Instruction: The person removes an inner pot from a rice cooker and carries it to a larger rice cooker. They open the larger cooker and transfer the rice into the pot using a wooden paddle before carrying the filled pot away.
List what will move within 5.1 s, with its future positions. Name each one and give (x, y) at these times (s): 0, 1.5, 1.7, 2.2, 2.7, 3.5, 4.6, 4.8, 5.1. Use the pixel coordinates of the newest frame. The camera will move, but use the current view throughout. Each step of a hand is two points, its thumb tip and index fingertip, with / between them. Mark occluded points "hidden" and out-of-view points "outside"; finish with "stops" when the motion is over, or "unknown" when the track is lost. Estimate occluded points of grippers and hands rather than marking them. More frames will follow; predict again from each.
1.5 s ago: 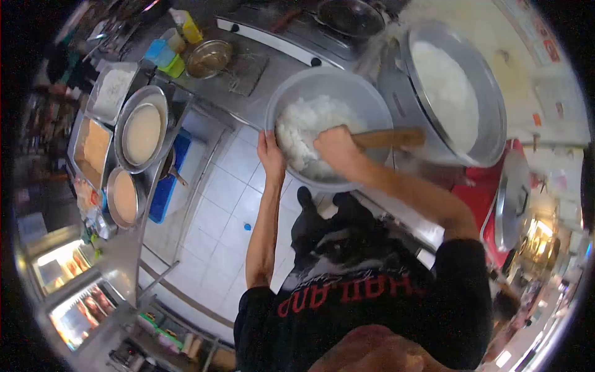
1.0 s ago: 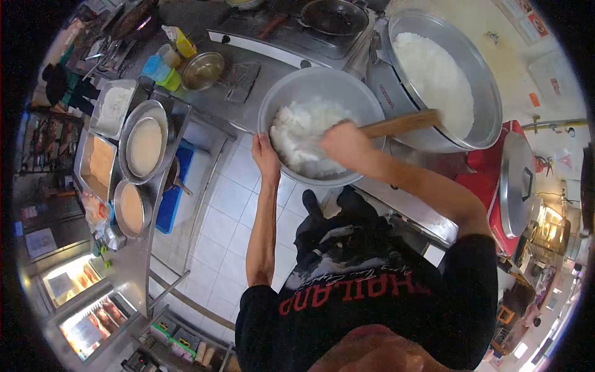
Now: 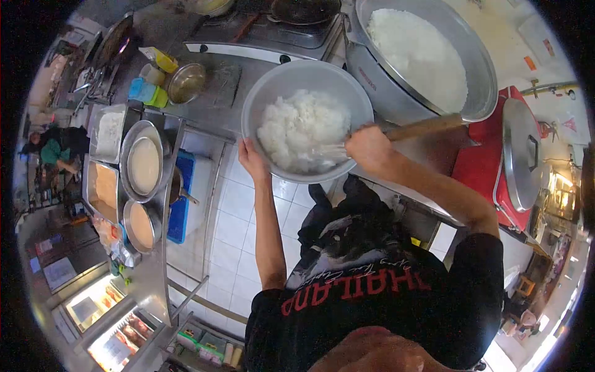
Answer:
wooden rice paddle: (386, 136) (443, 56) (444, 59) (460, 62) (447, 58) (470, 56) (388, 137) (410, 136) (507, 72)
right hand: (355, 148)/(356, 146) (417, 47)/(433, 57) (416, 50)/(432, 58) (436, 55)/(449, 59) (423, 57)/(438, 59) (451, 49)/(464, 55) (370, 139)/(371, 137) (386, 139)/(390, 134) (500, 68)/(509, 76)

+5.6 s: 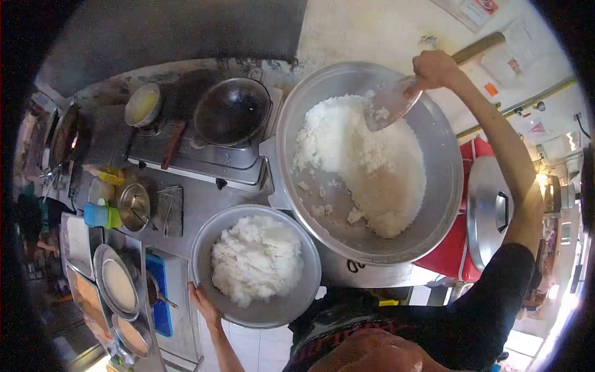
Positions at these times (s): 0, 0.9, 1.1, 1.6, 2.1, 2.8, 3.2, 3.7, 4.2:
wooden rice paddle: (433, 74) (419, 101) (419, 102) (401, 107) (398, 137) (396, 157) (401, 146) (421, 142) (318, 269)
grey metal inner pot: (255, 266) (257, 266) (258, 265) (256, 264) (255, 265) (252, 267) (251, 267) (254, 262) (249, 279)
right hand: (409, 91)/(428, 74) (385, 122)/(407, 105) (386, 124)/(408, 110) (370, 133)/(388, 115) (364, 161)/(381, 143) (368, 176)/(388, 164) (380, 164)/(399, 152) (400, 155)/(418, 143) (286, 270)/(302, 257)

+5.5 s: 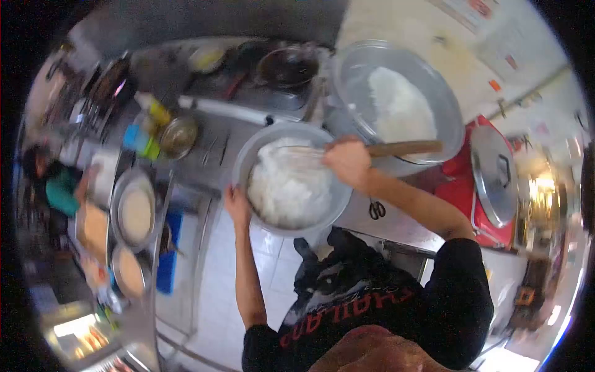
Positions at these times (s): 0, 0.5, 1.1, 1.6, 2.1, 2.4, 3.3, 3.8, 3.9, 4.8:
wooden rice paddle: (355, 152) (461, 115) (443, 86) (455, 62) (439, 68) (462, 86) (421, 114) (411, 104) (413, 102) (373, 140)
grey metal inner pot: (292, 179) (288, 181) (292, 180) (289, 182) (282, 186) (277, 191) (284, 191) (286, 188) (285, 188) (291, 180)
left hand: (235, 187)/(234, 183) (233, 191)/(228, 187) (238, 183)/(240, 184) (235, 188)/(235, 189) (231, 195)/(225, 191) (225, 198)/(221, 195) (230, 193)/(222, 194) (231, 190)/(225, 191) (229, 194)/(224, 194) (235, 187)/(236, 184)
right hand: (332, 164)/(333, 161) (442, 118)/(458, 113) (433, 85)/(444, 82) (440, 72)/(452, 63) (424, 79)/(427, 68) (451, 94)/(456, 85) (404, 121)/(414, 117) (393, 109)/(406, 107) (397, 106)/(411, 104) (352, 152)/(364, 140)

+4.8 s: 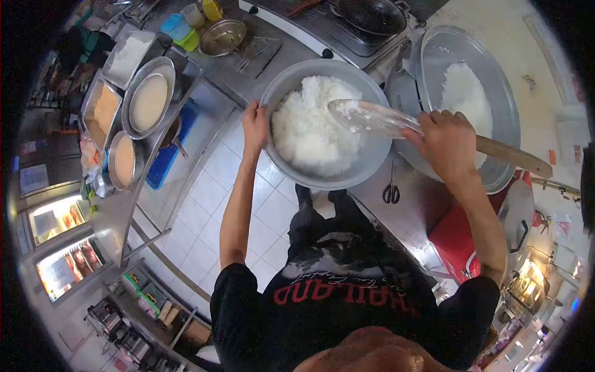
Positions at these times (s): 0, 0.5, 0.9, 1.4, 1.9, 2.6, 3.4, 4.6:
wooden rice paddle: (439, 134) (497, 163) (548, 153) (526, 123) (516, 135) (515, 118) (484, 117) (510, 120)
grey metal inner pot: (325, 124) (326, 122) (320, 125) (309, 140) (312, 138) (322, 129) (315, 132) (323, 124)
left hand: (262, 107)/(264, 103) (260, 106)/(255, 100) (257, 109)/(253, 103) (248, 125)/(241, 115) (247, 119)/(241, 115) (257, 110)/(256, 107) (253, 110)/(244, 107) (261, 106)/(257, 102)
right hand: (410, 132)/(429, 127) (482, 156)/(497, 160) (531, 138)/(542, 144) (506, 110)/(520, 117) (494, 112)/(507, 126) (495, 106)/(508, 113) (465, 118)/(477, 118) (498, 117)/(512, 122)

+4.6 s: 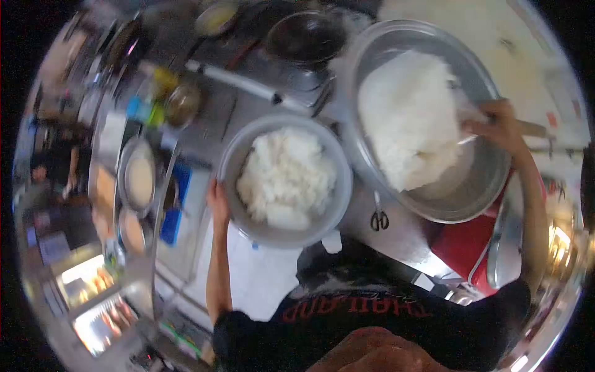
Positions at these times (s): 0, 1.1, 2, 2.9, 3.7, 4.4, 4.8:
wooden rice paddle: (483, 123) (347, 194) (336, 192) (352, 197) (324, 176) (513, 219) (531, 162)
grey metal inner pot: (284, 180) (271, 192) (272, 191) (274, 189) (279, 186) (286, 180) (285, 182)
right hand: (467, 125)/(488, 123) (314, 204)/(324, 193) (316, 218)/(322, 199) (322, 212)/(336, 198) (301, 200)/(303, 193) (484, 204)/(508, 202) (513, 162)/(530, 160)

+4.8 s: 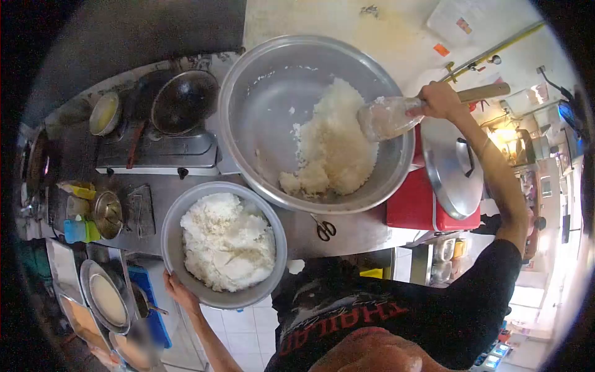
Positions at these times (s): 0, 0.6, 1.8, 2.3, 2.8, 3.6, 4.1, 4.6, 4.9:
wooden rice paddle: (432, 104) (401, 107) (321, 101) (339, 97) (393, 77) (240, 250) (232, 278) (239, 272) (246, 259)
grey metal inner pot: (224, 245) (225, 251) (222, 251) (221, 249) (223, 242) (217, 259) (212, 267) (218, 253) (220, 249)
right hand: (414, 115)/(430, 103) (374, 119)/(392, 107) (313, 130)/(315, 113) (329, 119)/(334, 105) (372, 79)/(367, 64) (220, 270)/(224, 257) (220, 289)/(223, 284) (219, 287)/(222, 271) (221, 280)/(227, 269)

